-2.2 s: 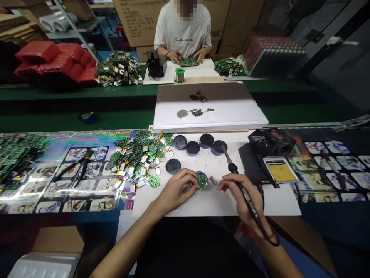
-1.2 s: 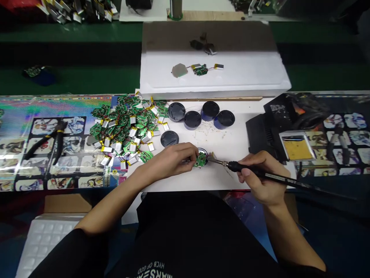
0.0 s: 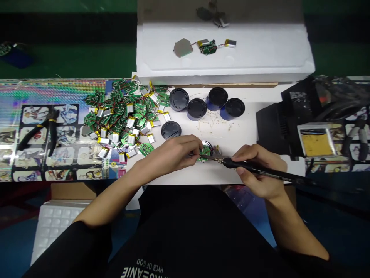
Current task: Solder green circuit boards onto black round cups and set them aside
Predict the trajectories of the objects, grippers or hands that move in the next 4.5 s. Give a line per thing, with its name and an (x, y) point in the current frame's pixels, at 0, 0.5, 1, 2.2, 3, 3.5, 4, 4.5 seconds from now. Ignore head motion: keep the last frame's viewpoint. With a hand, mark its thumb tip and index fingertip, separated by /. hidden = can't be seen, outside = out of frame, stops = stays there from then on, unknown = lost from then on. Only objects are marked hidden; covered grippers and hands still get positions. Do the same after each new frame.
black soldering iron: (250, 168) (248, 167) (269, 170) (227, 158) (234, 161) (273, 171) (258, 196) (254, 194)
left hand: (196, 155)/(196, 159) (196, 156)/(197, 158) (197, 155)/(197, 159) (202, 157)/(203, 155) (205, 157)/(208, 154) (208, 156)/(206, 155) (207, 157)/(206, 156) (205, 158)/(207, 156)
right hand: (234, 166)/(235, 162) (235, 167)/(235, 163) (254, 166)/(256, 162) (208, 159)/(209, 151) (212, 160)/(214, 152) (271, 176)/(275, 158) (243, 186)/(245, 183) (240, 184)/(242, 181)

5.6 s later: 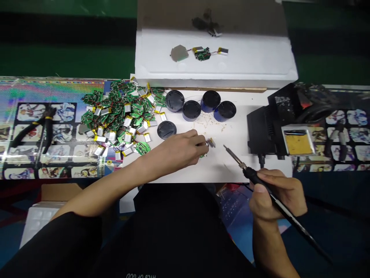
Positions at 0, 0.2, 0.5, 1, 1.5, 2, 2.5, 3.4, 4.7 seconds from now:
black soldering iron: (265, 189) (262, 177) (272, 189) (205, 154) (177, 143) (214, 165) (231, 148) (241, 156) (210, 163)
black round cup with green circuit board: (205, 148) (204, 148) (199, 148) (135, 139) (54, 20) (54, 43) stops
black round cup: (166, 130) (166, 130) (166, 130) (166, 130) (168, 134) (188, 152) (188, 155) (189, 152) (189, 151)
green circuit board with battery: (179, 53) (179, 53) (179, 53) (179, 53) (179, 53) (171, 43) (197, 140) (214, 145) (191, 157)
left hand: (199, 156)/(201, 154) (199, 154)/(201, 153) (199, 157)/(200, 153) (143, 148)/(135, 141) (110, 49)/(99, 47) (176, 49)/(177, 45) (189, 140)/(193, 148) (192, 156)/(194, 136) (186, 152)/(186, 148)
right hand: (251, 180)/(257, 174) (249, 170)/(262, 162) (267, 174)/(259, 153) (188, 148)/(192, 140) (171, 143)/(163, 134) (198, 164)/(198, 152) (196, 156)/(212, 137) (209, 156)/(225, 141) (194, 165)/(191, 154)

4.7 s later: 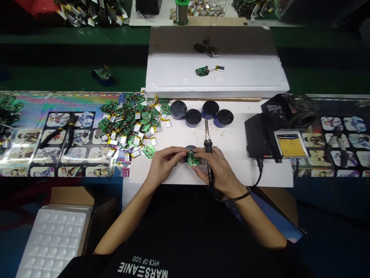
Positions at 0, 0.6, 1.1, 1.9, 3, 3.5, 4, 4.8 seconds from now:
black soldering iron: (210, 164) (214, 156) (215, 154) (212, 157) (218, 167) (246, 157) (234, 162) (229, 165)
green circuit board with battery: (193, 159) (187, 156) (187, 158) (186, 157) (188, 157) stops
left hand: (188, 153)/(188, 151) (188, 153)/(186, 153) (189, 154)/(188, 154) (185, 154)/(184, 156) (186, 161)/(187, 163) stops
right hand: (196, 166)/(192, 156) (195, 156)/(196, 148) (191, 152)/(201, 146) (192, 158)/(196, 152) (202, 168)/(201, 157) (234, 149)/(233, 147) (217, 161)/(220, 160) (216, 166)/(218, 164)

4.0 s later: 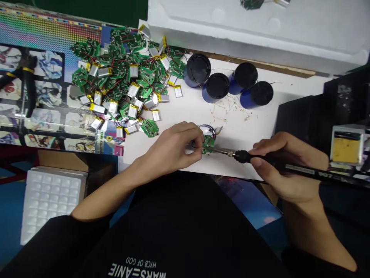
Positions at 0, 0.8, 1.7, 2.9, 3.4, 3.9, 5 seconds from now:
black soldering iron: (275, 164) (267, 167) (266, 170) (237, 155) (285, 199) (265, 196) (276, 203)
left hand: (195, 147)/(199, 150) (195, 147)/(199, 150) (194, 147)/(199, 150) (205, 148)/(207, 147) (209, 145)/(204, 143) stops
right hand: (245, 157)/(252, 156) (243, 163)/(249, 162) (243, 165)/(246, 163) (216, 151)/(217, 136) (258, 179)/(269, 173) (238, 180)/(246, 178) (250, 184)/(257, 182)

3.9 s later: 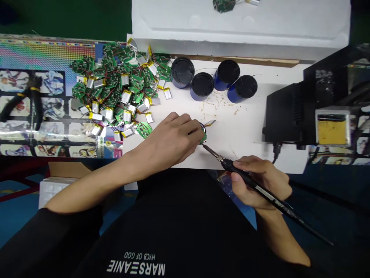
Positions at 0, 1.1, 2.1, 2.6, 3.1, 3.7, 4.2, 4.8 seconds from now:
black soldering iron: (251, 182) (261, 187) (240, 149) (251, 104) (226, 143) (251, 143) (267, 151) (226, 153)
black round cup: (201, 132) (201, 132) (151, 79) outside hidden hidden hidden hidden
green circuit board with battery: (203, 137) (203, 138) (150, 73) outside hidden hidden hidden hidden
black round cup: (243, 88) (243, 88) (243, 88) (244, 89) (209, 132) (206, 142) (205, 137) (200, 134)
green circuit board with battery: (224, 5) (224, 5) (224, 5) (224, 5) outside (218, 116) (227, 128) (204, 136)
left hand: (199, 139)/(197, 139) (197, 140)/(196, 139) (155, 106)/(141, 100) outside (226, 4)/outside (226, 125)/(203, 114) (213, 135)/(204, 119) (198, 144)/(199, 133)
right hand: (228, 170)/(233, 166) (238, 173)/(243, 169) (223, 140)/(227, 134) (237, 97)/(249, 78) (208, 140)/(214, 127) (211, 133)/(237, 118) (218, 145)/(254, 128) (211, 149)/(206, 135)

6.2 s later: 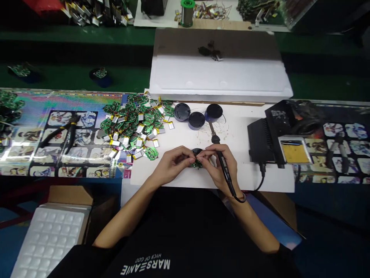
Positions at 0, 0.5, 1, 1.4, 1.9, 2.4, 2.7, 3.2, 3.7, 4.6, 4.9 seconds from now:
black soldering iron: (223, 162) (220, 162) (219, 162) (218, 161) (216, 163) (222, 162) (217, 164) (217, 164) (217, 167) (252, 178) (241, 177)
right hand: (198, 157)/(206, 150) (198, 158)/(206, 151) (196, 157)/(206, 150) (196, 157)/(204, 150) (195, 159)/(203, 152) (203, 161)/(205, 154) (199, 159)/(200, 154) (200, 159)/(201, 154) (201, 162)/(202, 158) (236, 171)/(238, 165) (224, 172)/(227, 169)

